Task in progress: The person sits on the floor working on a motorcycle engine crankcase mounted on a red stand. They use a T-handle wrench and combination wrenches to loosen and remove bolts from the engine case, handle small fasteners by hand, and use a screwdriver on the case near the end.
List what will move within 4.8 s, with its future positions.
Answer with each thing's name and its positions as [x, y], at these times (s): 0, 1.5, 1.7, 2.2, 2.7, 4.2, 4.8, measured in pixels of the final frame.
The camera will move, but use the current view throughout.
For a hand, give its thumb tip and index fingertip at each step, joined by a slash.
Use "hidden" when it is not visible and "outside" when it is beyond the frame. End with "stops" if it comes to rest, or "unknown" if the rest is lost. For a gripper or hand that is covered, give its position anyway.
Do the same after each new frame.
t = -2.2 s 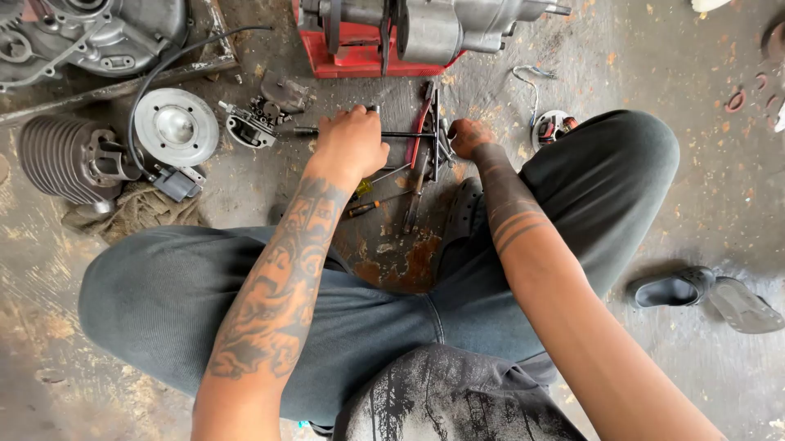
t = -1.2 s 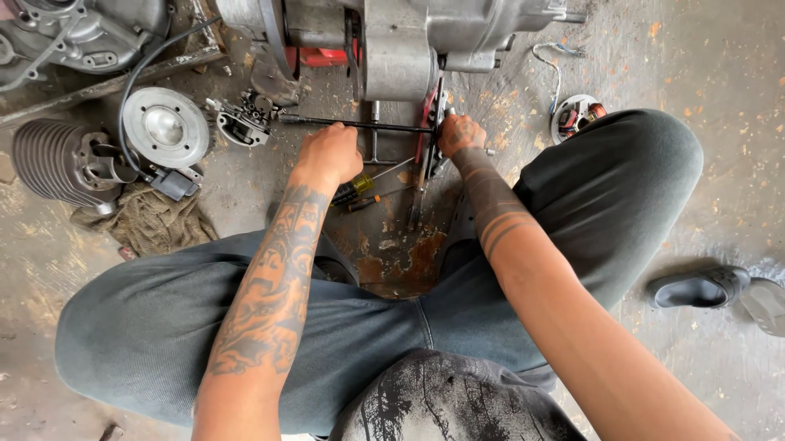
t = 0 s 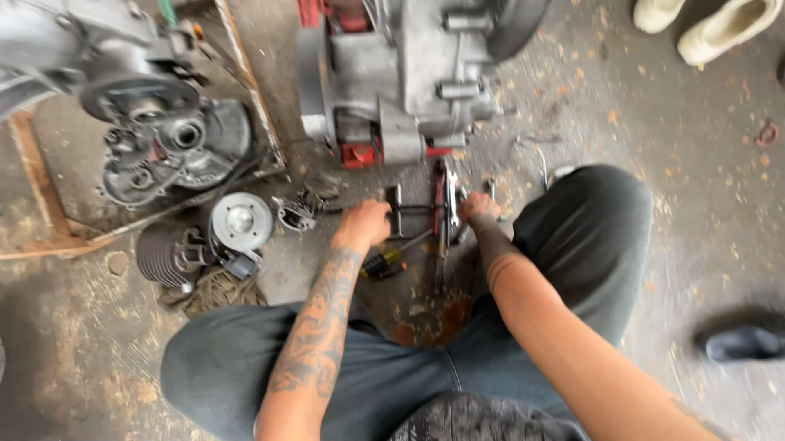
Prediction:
left hand: [382, 221]/[389, 214] [404, 190]/[392, 173] [390, 190]/[385, 153] [395, 150]/[389, 134] [403, 150]/[398, 144] [398, 152]/[390, 142] [382, 150]/[380, 145]
right hand: [467, 206]/[472, 208] [433, 175]/[427, 175] [422, 186]/[417, 180] [400, 168]/[398, 191] [407, 165]/[400, 190] [394, 159]/[394, 164] [382, 169]/[393, 188]

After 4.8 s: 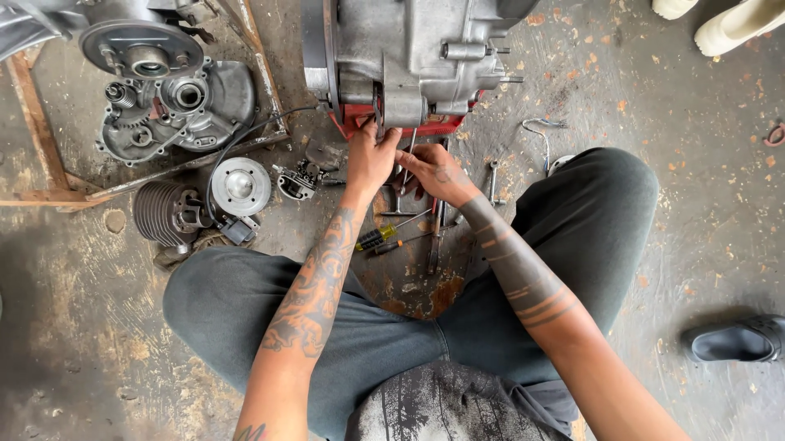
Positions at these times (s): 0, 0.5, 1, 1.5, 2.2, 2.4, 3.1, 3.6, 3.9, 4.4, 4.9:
silver combination wrench: [408, 157] [407, 157] [409, 142] [411, 144] [411, 146] [414, 137] [403, 155] [409, 142] [411, 142] [409, 141] [429, 158]
left hand: [397, 131]/[395, 126] [408, 132]/[408, 135] [400, 132]/[399, 137] [404, 129]/[402, 144] [408, 132]/[408, 142] [410, 132]/[404, 142] [397, 128]/[396, 133] [405, 133]/[401, 141] [403, 133]/[401, 140] [409, 131]/[408, 139] [405, 125]/[408, 130]
right hand: [396, 151]/[406, 172] [394, 163]/[403, 173] [399, 153]/[401, 144] [401, 156]/[404, 149] [402, 152]/[405, 148] [406, 141]/[409, 136] [395, 185]/[410, 177] [403, 150]/[407, 146] [403, 152]/[408, 149] [399, 161]/[408, 159] [423, 178]/[427, 180]

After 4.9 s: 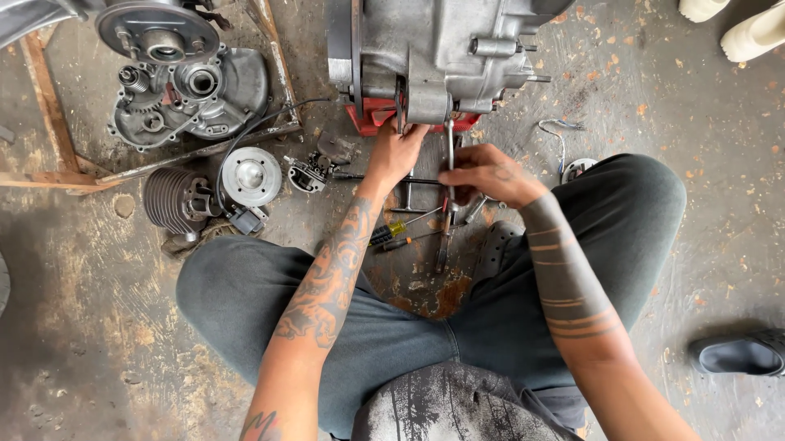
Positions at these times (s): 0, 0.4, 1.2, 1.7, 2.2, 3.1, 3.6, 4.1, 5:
silver combination wrench: [450, 153] [496, 121] [489, 128] [491, 128] [487, 132] [487, 128] stops
left hand: [427, 118]/[429, 124] [423, 135]/[430, 108] [432, 104]/[439, 118] [436, 139]/[438, 137] [443, 122]/[441, 131] [435, 133]/[435, 131] [430, 126]/[418, 106] [431, 135]/[432, 125] [445, 109]/[440, 116]
right hand: [444, 173]/[446, 175] [483, 120]/[480, 119] [479, 115]/[484, 119] [479, 118]/[485, 118] [481, 118]/[486, 121] [480, 115]/[486, 121] [478, 113]/[484, 117] stops

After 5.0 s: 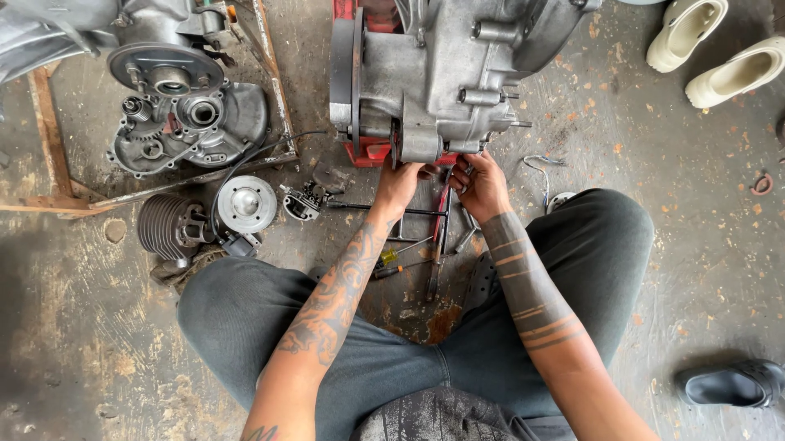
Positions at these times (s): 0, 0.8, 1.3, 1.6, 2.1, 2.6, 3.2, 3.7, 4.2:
left hand: [435, 148]/[431, 154] [419, 143]/[428, 169] [423, 146]/[429, 163] [423, 148]/[430, 169] [424, 152]/[428, 166] [420, 149]/[426, 177] [437, 175]/[431, 191] [428, 172]/[424, 166] [424, 145]/[430, 172]

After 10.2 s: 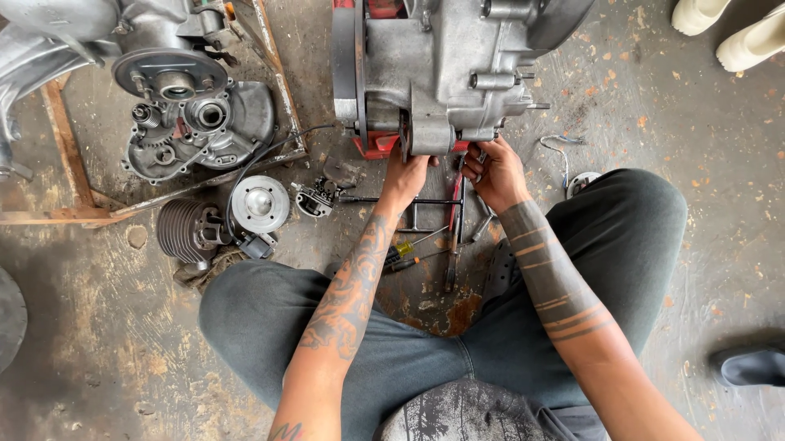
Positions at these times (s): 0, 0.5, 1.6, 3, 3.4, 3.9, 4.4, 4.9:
silver combination wrench: [491, 145] [491, 143] [498, 140] [524, 119] [537, 119] [591, 113] [563, 146] [478, 181]
long steel bolt: hidden hidden hidden [496, 140] [504, 134] [546, 135] [506, 180] [440, 197]
left hand: [433, 141]/[438, 156] [433, 136]/[443, 154] [451, 162]/[459, 177] [411, 140]/[427, 136] [417, 151]/[429, 159] [452, 166]/[460, 168] [417, 179]/[436, 177] [403, 167]/[419, 167]
right hand: [480, 136]/[485, 138] [480, 136]/[484, 137] [487, 138]/[489, 133] [502, 130]/[506, 126] [515, 128]/[516, 125] [566, 130]/[561, 127] [524, 173]/[520, 164] [455, 201]/[450, 195]

